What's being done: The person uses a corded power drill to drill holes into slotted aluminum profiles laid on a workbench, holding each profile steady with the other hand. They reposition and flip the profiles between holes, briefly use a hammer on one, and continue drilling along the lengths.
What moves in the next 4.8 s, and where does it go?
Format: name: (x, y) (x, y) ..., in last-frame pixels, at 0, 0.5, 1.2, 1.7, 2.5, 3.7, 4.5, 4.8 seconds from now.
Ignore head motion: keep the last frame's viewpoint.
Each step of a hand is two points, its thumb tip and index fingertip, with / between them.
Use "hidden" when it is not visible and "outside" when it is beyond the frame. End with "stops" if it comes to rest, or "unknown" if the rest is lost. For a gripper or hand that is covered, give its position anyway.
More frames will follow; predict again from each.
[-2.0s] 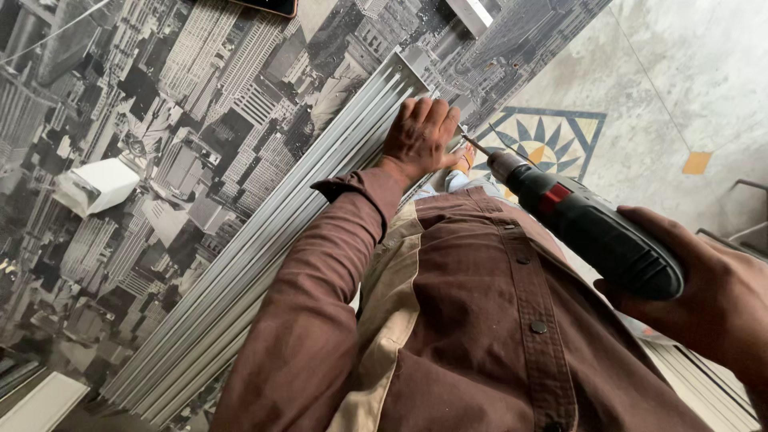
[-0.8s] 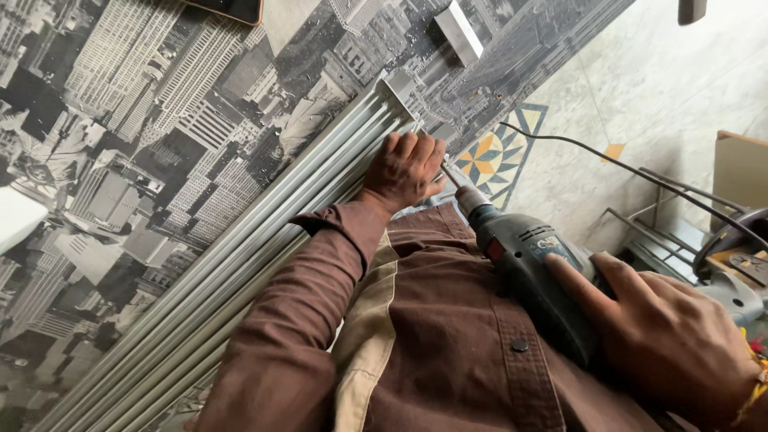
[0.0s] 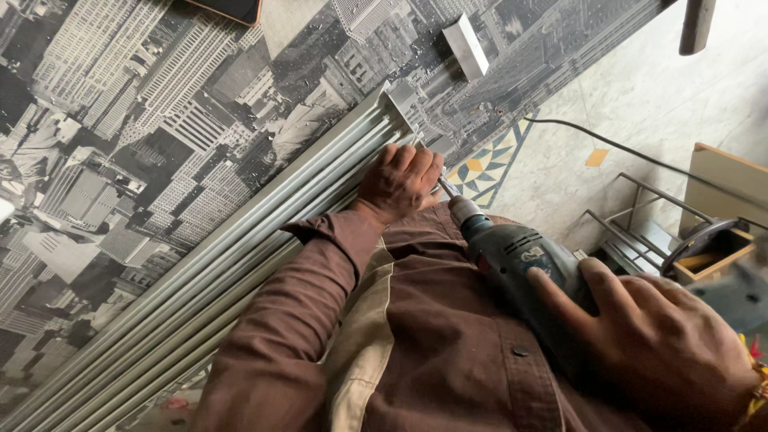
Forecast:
corded power drill: (518, 266) (522, 308) (565, 296) (530, 295) (524, 322) (562, 347) (580, 338) (586, 334)
beige slotted aluminum profile: (234, 306) (215, 337) (220, 368) stops
left hand: (437, 194)/(434, 155) (433, 214)/(434, 170) (336, 256)/(348, 245) (337, 257)/(352, 249) (365, 220)/(377, 207) (389, 211)/(397, 201) (400, 226)/(411, 225) (403, 230)/(414, 228)
right hand: (588, 323)/(537, 271) (566, 369)/(544, 296) (599, 345)/(604, 276) (565, 345)/(567, 277) (554, 366)/(562, 305) (599, 406)/(612, 338) (608, 399)/(624, 332) (614, 393)/(631, 324)

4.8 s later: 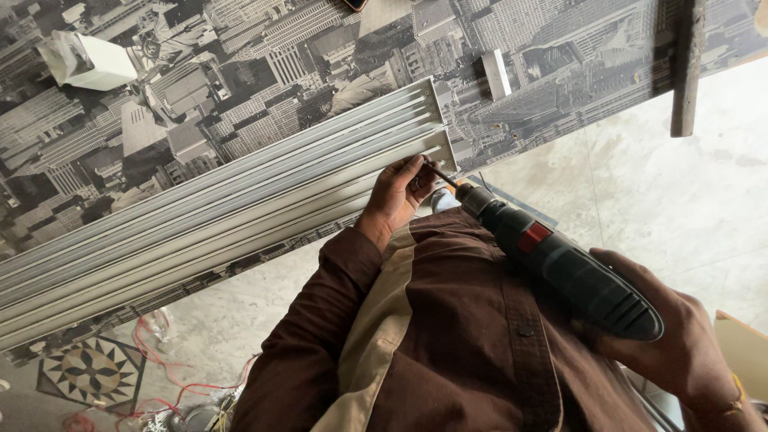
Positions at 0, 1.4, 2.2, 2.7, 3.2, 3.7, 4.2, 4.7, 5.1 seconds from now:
corded power drill: (562, 264) (623, 241) (524, 215) (512, 202) (495, 183) (479, 141) (488, 135) (507, 158) (621, 84)
beige slotted aluminum profile: (210, 240) (236, 243) (218, 210) (222, 202) (227, 177) (247, 155) (251, 149) (228, 156) (222, 182)
left hand: (417, 158)/(426, 160) (426, 203)/(415, 167) (417, 186)/(410, 150) (410, 178)/(406, 148) (407, 161)/(411, 146) (402, 150)/(407, 136) (403, 149)/(409, 136) (402, 154)/(406, 140) (432, 163)/(417, 136)
right hand: (584, 333)/(604, 253) (637, 301)/(666, 240) (546, 277)/(572, 208) (532, 267)/(556, 190) (538, 232)/(526, 166) (503, 187)/(503, 116) (524, 163)/(510, 109) (545, 191)/(545, 141) (674, 107)/(622, 115)

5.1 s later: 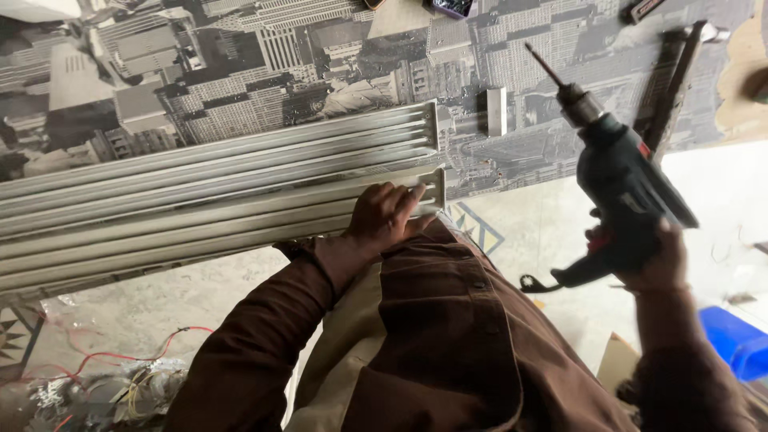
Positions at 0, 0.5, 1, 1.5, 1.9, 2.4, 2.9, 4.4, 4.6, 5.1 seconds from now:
corded power drill: (622, 180) (641, 118) (604, 135) stops
beige slotted aluminum profile: (204, 228) (219, 280) (219, 280) (170, 312) (147, 397) outside (400, 347) (191, 251) (190, 247) (230, 236)
left hand: (432, 217)/(422, 185) (432, 42)/(443, 57) (439, 61)/(422, 30) (255, 253)/(263, 238) (196, 308)/(206, 255) outside (347, 329)/(293, 315) (218, 269)/(199, 226) (221, 268)/(202, 225) (269, 254)/(252, 209)
right hand: (664, 219)/(613, 206) (658, 108)/(611, 103) (637, 152)/(680, 138) (431, 206)/(447, 206) (464, 247)/(467, 228) (432, 300)/(409, 275) (754, 178)/(654, 124) (437, 207)/(440, 187) (432, 204)/(431, 187) (482, 189)/(478, 175)

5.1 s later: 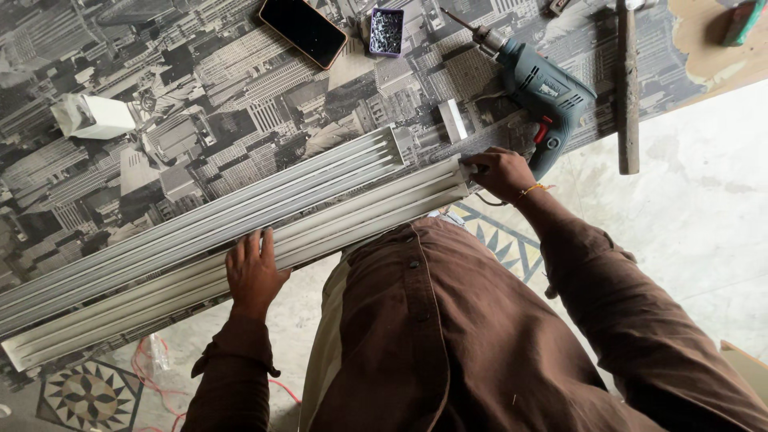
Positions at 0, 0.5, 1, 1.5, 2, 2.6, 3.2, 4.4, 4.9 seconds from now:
beige slotted aluminum profile: (252, 254) (233, 260) stops
silver slotted aluminum profile: (198, 228) (187, 233) (207, 219) outside (272, 177) (217, 201) (211, 205) (199, 217) (203, 217)
small aluminum end cap: (452, 121) (452, 121) (452, 121) (452, 121) (452, 121) hidden hidden (442, 104) (437, 103)
left hand: (289, 270)/(267, 229) (271, 233)/(234, 229) (168, 238)/(197, 223) outside (294, 176)/(255, 133) (166, 215)/(127, 195) (265, 208)/(245, 150) (254, 225)/(236, 172) (288, 212)/(276, 169)
right hand: (470, 172)/(463, 160) (392, 152)/(411, 146) (448, 138)/(459, 102) (373, 223)/(360, 200) outside (417, 91)/(408, 94) (384, 141)/(380, 147) (420, 127)/(427, 120) (439, 121)/(436, 82)

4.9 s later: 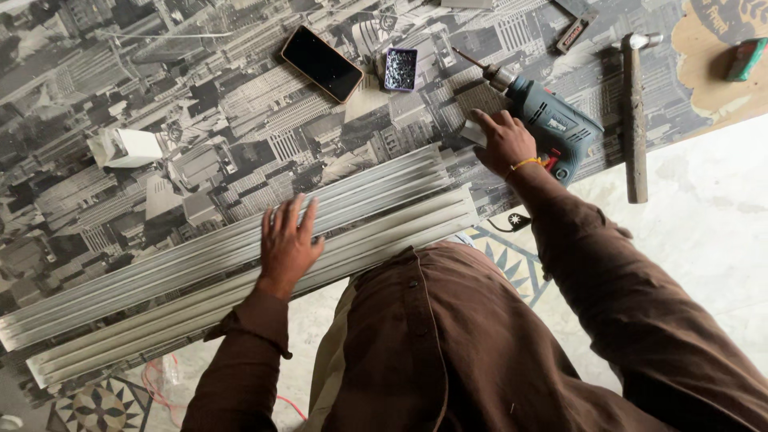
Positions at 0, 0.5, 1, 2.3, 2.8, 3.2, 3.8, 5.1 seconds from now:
small aluminum end cap: (473, 132) (499, 143) (495, 182) (478, 203) stops
small aluminum end cap: hidden hidden hidden hidden outside outside (472, 153) (446, 160)
left hand: (321, 238)/(312, 197) (384, 260)/(385, 226) (386, 262)/(379, 228) (402, 258)/(382, 225) (383, 259)/(358, 237) (381, 226)/(363, 201) (387, 216)/(380, 159) (386, 223)/(354, 182)
right hand: (473, 149)/(471, 111) (501, 158)/(501, 131) (497, 185)/(498, 164) (470, 125)/(467, 119) outside (498, 3)/outside (478, 152)/(481, 148) (396, 71)/(395, 56)

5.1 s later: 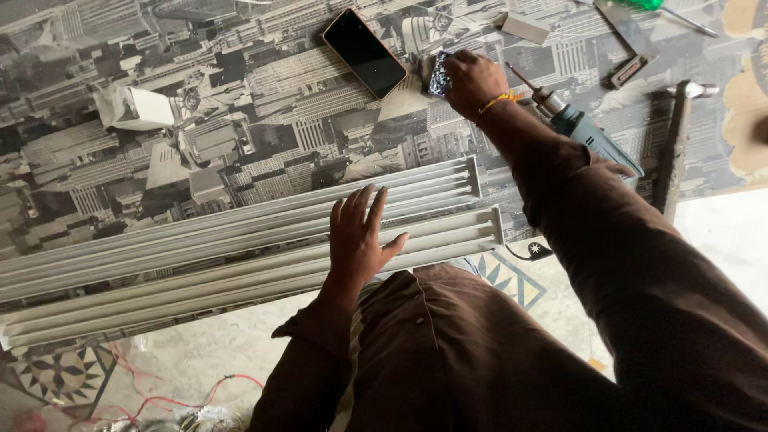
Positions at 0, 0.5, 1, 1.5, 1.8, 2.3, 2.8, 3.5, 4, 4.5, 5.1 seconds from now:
corded power drill: (596, 144) (596, 144) (596, 144) (596, 144) (602, 164) (629, 178) (640, 355) (535, 396) (531, 380) (567, 367) (557, 318)
silver slotted aluminum profile: (240, 230) (240, 230) (240, 230) (240, 230) (240, 230) (240, 230) (240, 230) (240, 230) (240, 230) (221, 236) (218, 235)
small aluminum end cap: (475, 176) (475, 176) (475, 176) (475, 176) (475, 176) (475, 176) (475, 176) (475, 176) (475, 176) (467, 181) (469, 196)
handful of small screws: hidden hidden (456, 64) (435, 199) (421, 233) (434, 252) (426, 256) (416, 262) (419, 237) hidden hidden
left hand: (404, 235)/(381, 190) (345, 270)/(310, 243) (362, 258)/(336, 231) (419, 176)/(430, 176) (422, 229)/(422, 219) (429, 240)/(436, 235) (462, 239)/(466, 234) (418, 243)/(424, 243) (413, 209)/(422, 229) (447, 223)/(460, 174) (454, 216)/(470, 179)
right hand: (440, 80)/(441, 65) (436, 76)/(431, 68) (441, 59)/(441, 54) (456, 201)/(455, 184) (618, 188)/(615, 184) (658, 198)/(619, 187) (665, 416)/(632, 359) outside/(550, 381) outside/(539, 368) (559, 422)/(582, 362) (555, 378)/(596, 316)

